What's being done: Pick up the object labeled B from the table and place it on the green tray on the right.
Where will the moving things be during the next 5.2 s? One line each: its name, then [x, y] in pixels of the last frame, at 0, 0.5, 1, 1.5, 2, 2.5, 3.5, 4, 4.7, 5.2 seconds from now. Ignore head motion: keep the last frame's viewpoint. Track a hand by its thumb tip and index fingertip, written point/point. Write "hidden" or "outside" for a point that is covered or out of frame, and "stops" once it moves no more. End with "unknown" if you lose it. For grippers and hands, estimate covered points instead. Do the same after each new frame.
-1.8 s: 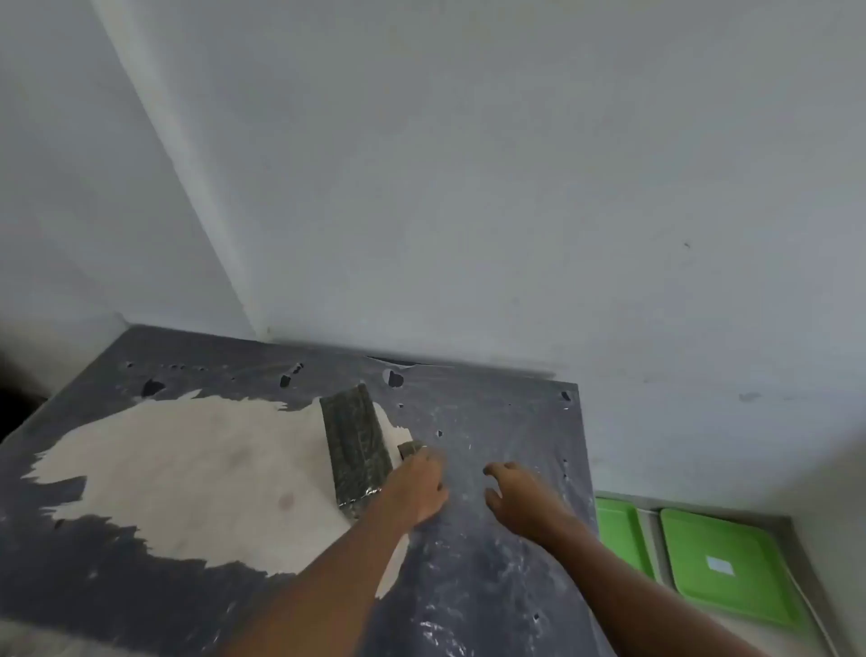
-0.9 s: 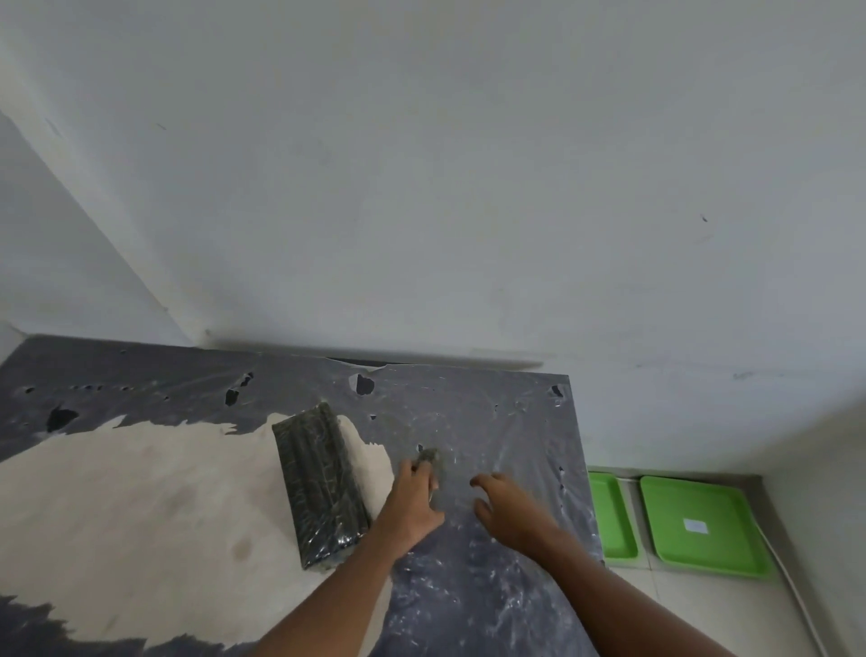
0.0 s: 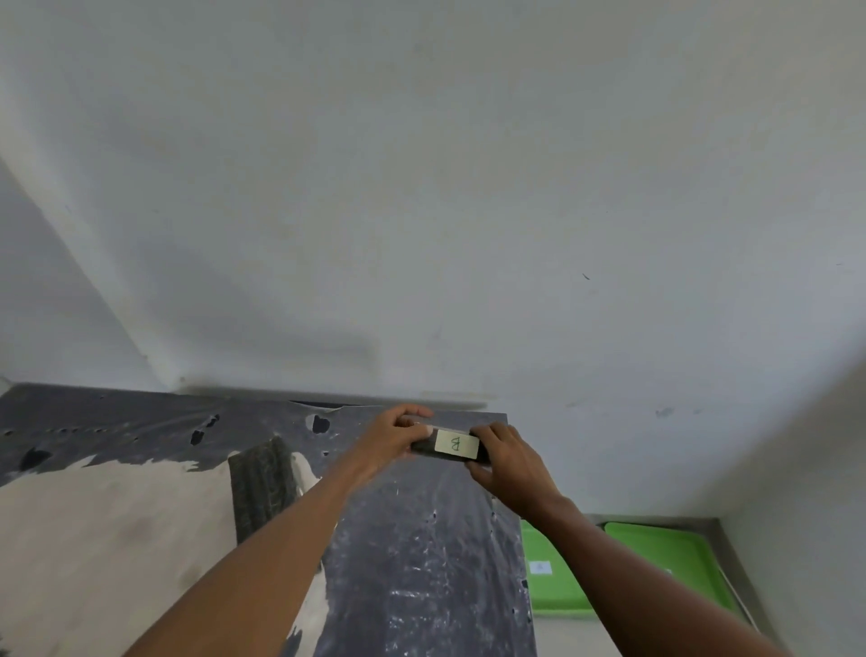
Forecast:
small black block labeled B: [451, 444] [461, 421] [477, 464] [532, 537] outside outside [803, 601] [695, 605] [662, 552] [649, 540]
left hand: [429, 431]/[430, 420] [450, 421]/[428, 402] [476, 452]/[486, 434] [509, 518]/[507, 510] outside/[586, 633] outside/[746, 651] [734, 598]/[726, 580] [653, 602]/[650, 587] [623, 570]/[618, 544] [626, 577]/[614, 545]
right hand: [468, 462]/[472, 437] [459, 449]/[475, 427] [500, 475]/[503, 409] [546, 547]/[548, 511] outside/[621, 647] outside/[763, 652] [793, 605]/[777, 578] [691, 609]/[684, 589] [663, 560]/[655, 546] [650, 548]/[643, 533]

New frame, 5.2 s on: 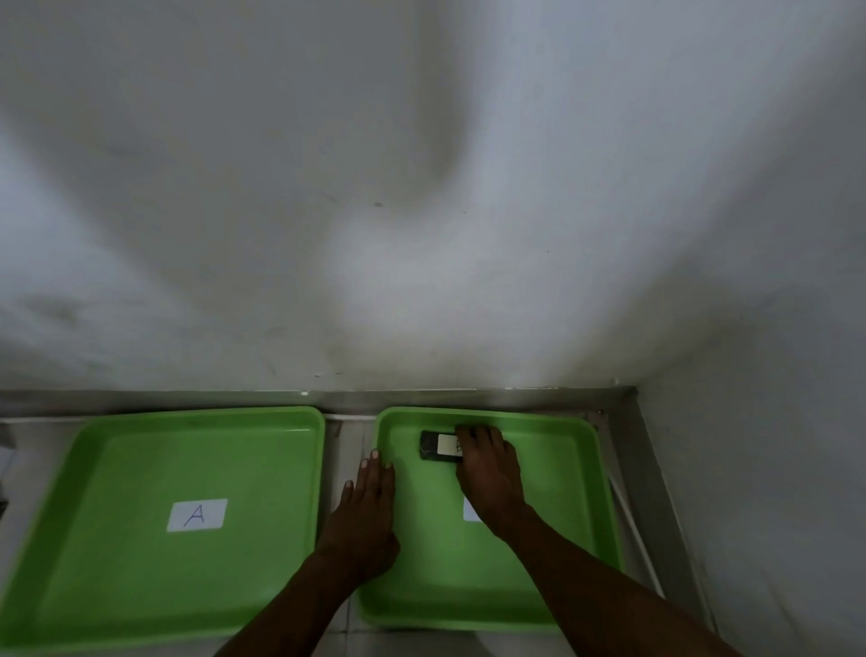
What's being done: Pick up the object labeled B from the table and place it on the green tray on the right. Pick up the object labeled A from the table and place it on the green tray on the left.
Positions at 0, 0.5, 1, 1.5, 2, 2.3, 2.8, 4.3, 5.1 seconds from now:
left hand: [390, 529]/[382, 458] [365, 552]/[376, 481] [207, 596]/[260, 471] unknown
right hand: [471, 458]/[464, 427] [482, 535]/[484, 490] [468, 573]/[466, 479] unknown

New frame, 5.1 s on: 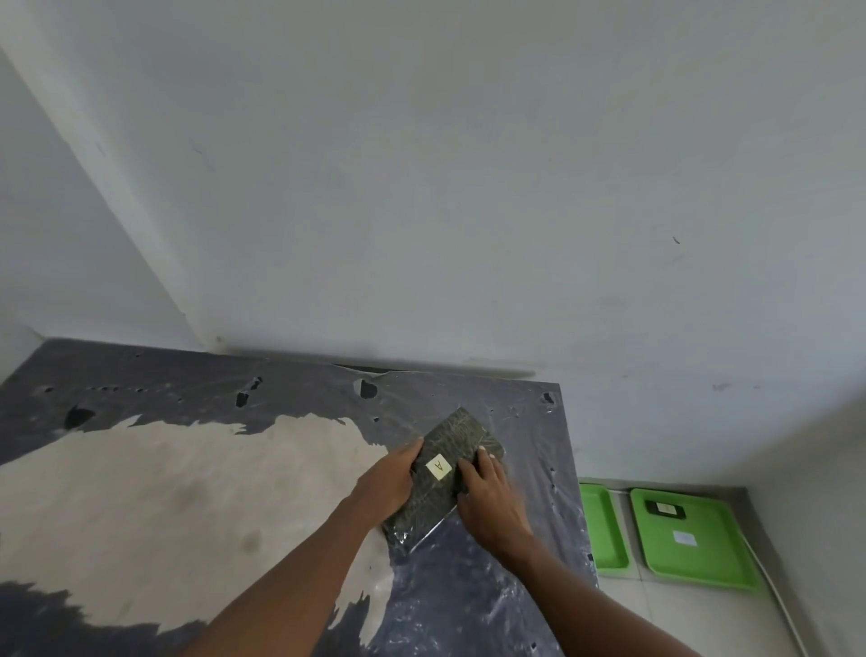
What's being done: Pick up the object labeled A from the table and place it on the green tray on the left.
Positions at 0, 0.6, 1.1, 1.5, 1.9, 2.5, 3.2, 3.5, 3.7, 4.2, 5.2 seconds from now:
large black wrapped box labeled A: [441, 478] [443, 492] [442, 492] [444, 489] [448, 504] [457, 496] [524, 518] [576, 541] [621, 576] [703, 599] [615, 567]
left hand: [413, 462]/[420, 435] [415, 478]/[412, 470] [413, 487]/[428, 466] [421, 491]/[433, 464] [414, 525]/[433, 473] [443, 537]/[458, 453] [564, 591]/[553, 484] [637, 640]/[622, 523] outside/[676, 571] outside/[817, 608] [673, 618]/[653, 548]
right hand: [461, 492]/[462, 455] [432, 485]/[454, 459] [434, 533]/[460, 462] [408, 550]/[463, 472] [473, 575]/[452, 474] [494, 540]/[513, 468] [637, 590]/[645, 489] [717, 647]/[725, 531] outside/[793, 587] outside [720, 623]/[741, 553]

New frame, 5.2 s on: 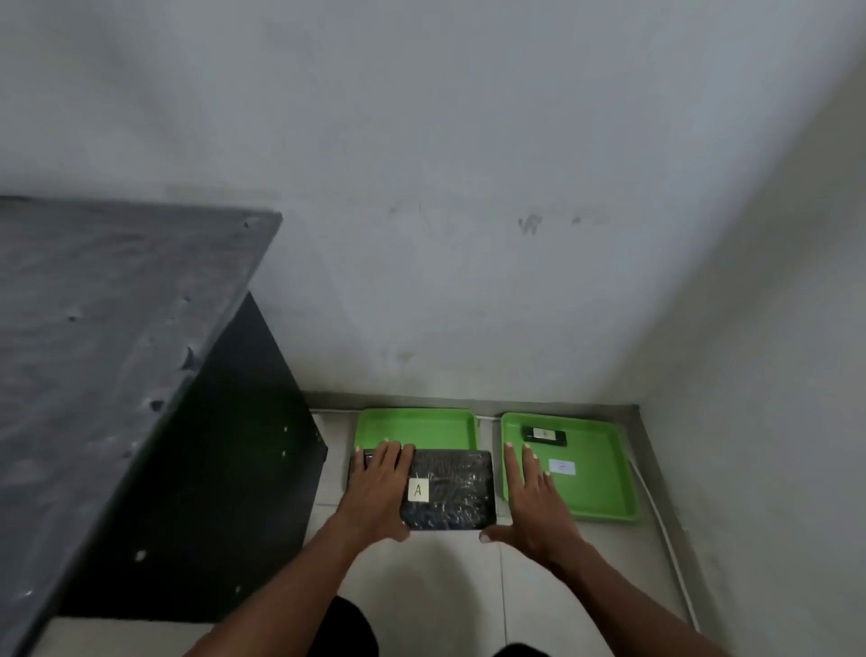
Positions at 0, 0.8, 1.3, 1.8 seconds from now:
large black wrapped box labeled A: [424, 489] [410, 460] [406, 432] [413, 428]
left hand: [411, 531]/[408, 443] [398, 487]/[398, 430] [396, 457]/[396, 410] [403, 447]/[412, 411]
right hand: [474, 534]/[517, 441] [450, 513]/[464, 469] [454, 531]/[458, 506] [458, 535]/[459, 517]

